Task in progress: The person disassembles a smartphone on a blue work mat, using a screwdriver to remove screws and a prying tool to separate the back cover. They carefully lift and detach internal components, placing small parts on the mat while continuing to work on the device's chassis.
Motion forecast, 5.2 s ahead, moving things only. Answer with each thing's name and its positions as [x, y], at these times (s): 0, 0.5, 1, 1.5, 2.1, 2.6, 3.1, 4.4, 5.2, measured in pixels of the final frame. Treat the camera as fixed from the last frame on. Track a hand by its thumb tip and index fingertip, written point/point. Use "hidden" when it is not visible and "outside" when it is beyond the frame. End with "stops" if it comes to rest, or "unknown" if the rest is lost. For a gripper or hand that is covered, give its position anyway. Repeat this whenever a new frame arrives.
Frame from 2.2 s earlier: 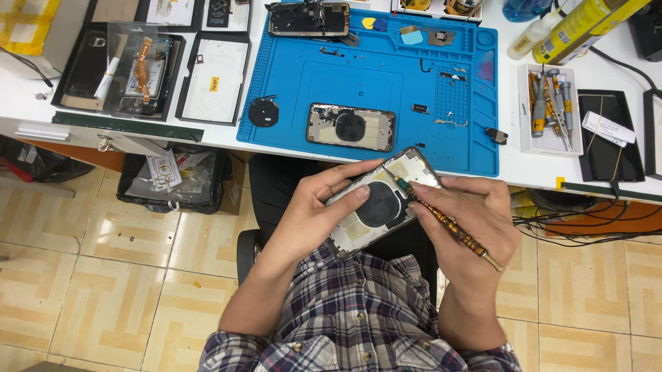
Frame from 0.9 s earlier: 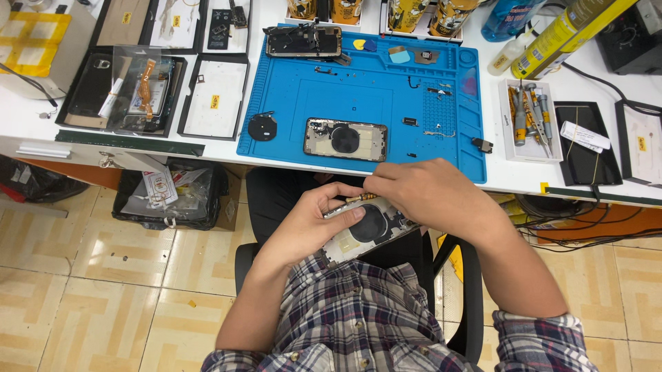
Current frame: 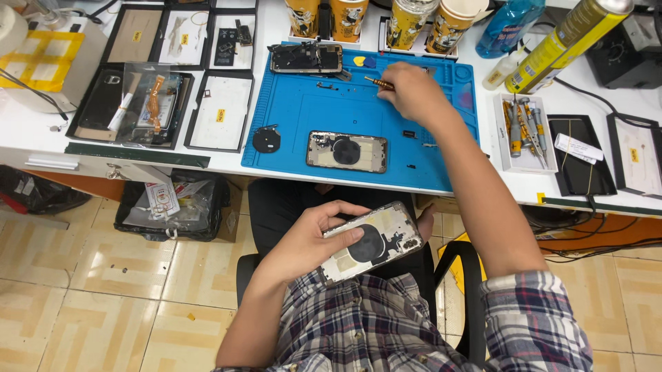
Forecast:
phone back housing with black charging coil: [368, 244] [364, 239] [343, 190] [360, 208] [372, 204] stops
orange patterned prying knife with green collar: [386, 85] [383, 81] [423, 84] [416, 200] [444, 189] [468, 176] [425, 250] [398, 240] [397, 240]
left hand: [363, 232]/[370, 215] [357, 229]/[364, 210] [336, 199]/[325, 169] [349, 216]/[331, 168] [358, 244]/[340, 170] [359, 243]/[335, 178] [369, 235]/[343, 179] [366, 242]/[335, 175] [366, 245]/[341, 177]
right hand: [379, 94]/[390, 94] [378, 93]/[384, 88] [404, 84]/[395, 94] [384, 200]/[377, 181] [407, 190]/[400, 166] [452, 170]/[429, 160] [403, 239]/[404, 226] [371, 218]/[370, 209] [363, 233]/[372, 212]

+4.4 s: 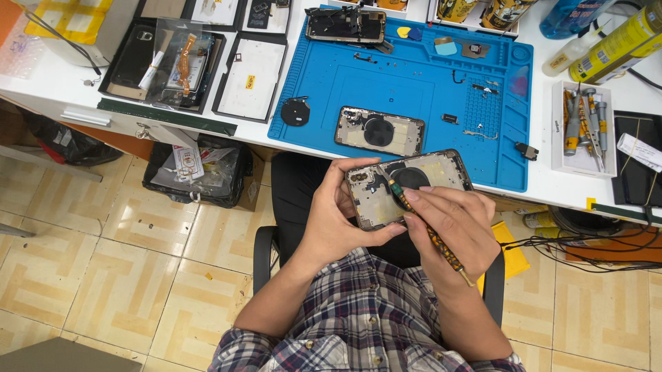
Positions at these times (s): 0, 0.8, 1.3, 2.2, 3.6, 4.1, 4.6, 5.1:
phone back housing with black charging coil: [408, 187] [407, 191] [408, 193] [397, 189] [389, 197] [391, 199] [404, 222] [409, 218]
orange patterned prying knife with green collar: [431, 232] [431, 233] [557, 231] [396, 183] [395, 200] [407, 197] [456, 250] [460, 252]
left hand: [396, 230]/[369, 155] [395, 234]/[374, 158] [400, 229]/[381, 163] [388, 209]/[369, 156] [393, 232]/[374, 163] [392, 236]/[376, 166] [383, 259]/[374, 181] [387, 261]/[383, 179]
right hand: [404, 206]/[405, 197] [394, 221]/[406, 199] [537, 196]/[499, 176] [394, 173]/[387, 165] [395, 187]/[386, 172] [395, 177]/[388, 173] [403, 274]/[403, 187] [406, 255]/[407, 184]

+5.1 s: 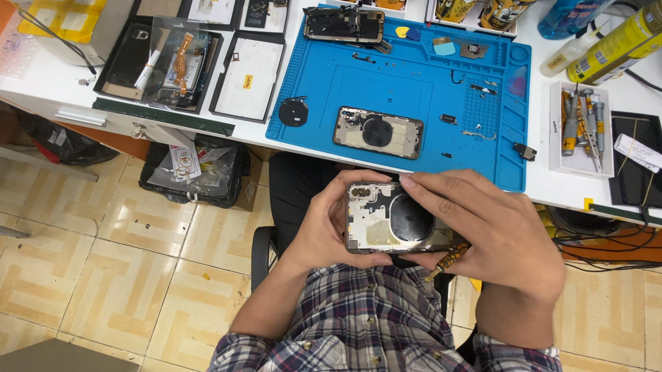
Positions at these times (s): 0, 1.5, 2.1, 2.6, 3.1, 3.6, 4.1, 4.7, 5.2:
phone back housing with black charging coil: [408, 218] [400, 199] [401, 201] [401, 201] [397, 208] [399, 201] [394, 200] [394, 202] [389, 207]
orange patterned prying knife with green collar: [458, 252] [427, 254] [427, 254] [428, 259] [552, 229] [418, 169] [407, 183] [414, 186] [399, 200]
left hand: [386, 261]/[382, 179] [392, 247]/[364, 172] [394, 250]/[365, 174] [390, 253]/[364, 173] [378, 243]/[365, 168] [384, 224]/[374, 163] [391, 223]/[375, 169] stops
right hand: [404, 255]/[405, 184] [397, 227]/[398, 215] [401, 225]/[398, 215] [400, 230]/[394, 214] [510, 190]/[487, 191] [380, 170]/[382, 162] [395, 174]/[388, 167] [397, 181]/[389, 167] [399, 193]/[392, 173]

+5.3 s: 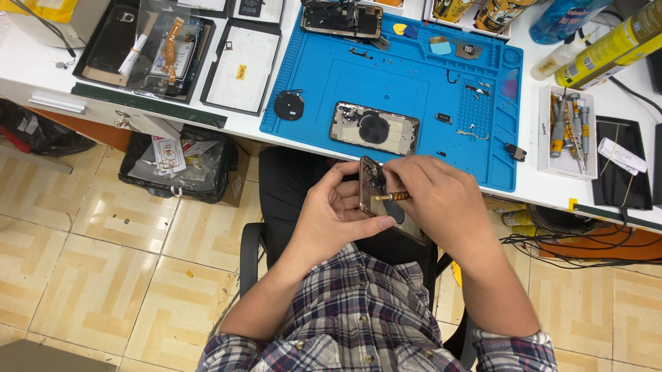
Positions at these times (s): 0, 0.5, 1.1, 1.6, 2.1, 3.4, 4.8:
phone back housing with black charging coil: [390, 205] [392, 200] [382, 191] [365, 194] [366, 197] [350, 220] [338, 192]
orange patterned prying knife with green collar: [399, 196] [424, 178] [407, 177] [396, 176] [385, 175] [435, 62] [406, 210]
left hand: [390, 225]/[374, 166] [384, 221]/[372, 165] [378, 204]/[369, 160] [353, 172]/[364, 174] [355, 178]/[362, 167] [341, 182]/[343, 201] [324, 164]/[335, 161]
right hand: [397, 188]/[391, 169] [394, 168]/[385, 160] [398, 175]/[391, 167] [389, 180]/[388, 170] [383, 175]/[386, 173] [430, 69]/[429, 70] [375, 215]/[361, 193]

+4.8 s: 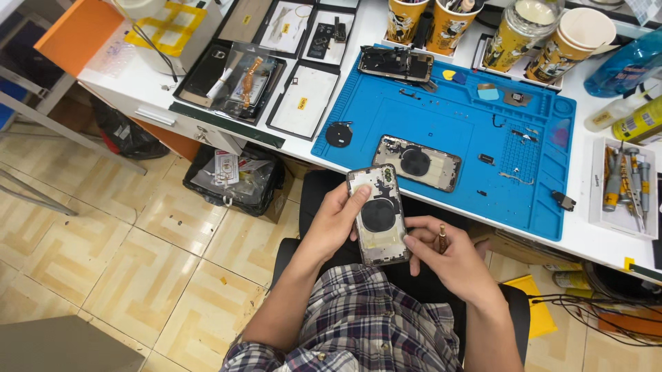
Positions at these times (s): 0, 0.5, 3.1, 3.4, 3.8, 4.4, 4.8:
phone back housing with black charging coil: [378, 215] [328, 103] [292, 17] stops
phone back housing with black charging coil: [416, 162] [416, 162] [416, 162] [416, 162] [416, 162] [416, 162] [412, 149]
orange patterned prying knife with green collar: [443, 241] [451, 237] [640, 31] [601, 37] [594, 50] [538, 91] [456, 122]
left hand: [368, 186]/[378, 185] [333, 115]/[324, 96] [269, 273]/[259, 263] [272, 256]/[266, 245] [335, 193]/[318, 170] [386, 174]/[402, 117] [385, 160]/[402, 104]
right hand: [410, 242]/[399, 220] [418, 227]/[401, 214] [636, 18]/[609, 32] [590, 51]/[559, 66] [583, 67]/[560, 66] [520, 95]/[520, 92] [439, 130]/[429, 124]

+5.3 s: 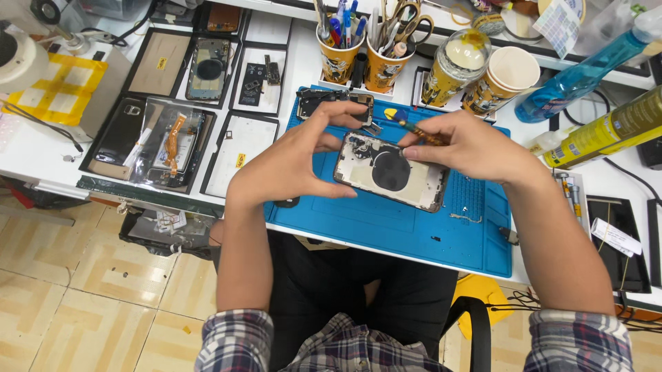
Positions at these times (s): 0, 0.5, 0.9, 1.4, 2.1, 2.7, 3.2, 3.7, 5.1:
phone back housing with black charging coil: [391, 172] [415, 179] [401, 163] [406, 170] [409, 173] [414, 180] stops
orange patterned prying knife with green collar: [426, 135] [454, 140] [423, 156] [415, 161] [423, 155] [426, 157] [445, 153] [438, 161] [432, 155]
left hand: [355, 196]/[362, 103] [379, 202]/[384, 134] [377, 192]/[369, 130] [383, 199]/[377, 135] [385, 200]/[380, 137] [388, 208]/[385, 142] stops
right hand: [405, 155]/[400, 155] [428, 158]/[417, 157] [401, 174]/[410, 152] [397, 167]/[407, 154] [403, 156]/[403, 144] [412, 160]/[412, 149] [424, 156]/[413, 138] [428, 159]/[411, 145] [416, 155]/[406, 148]

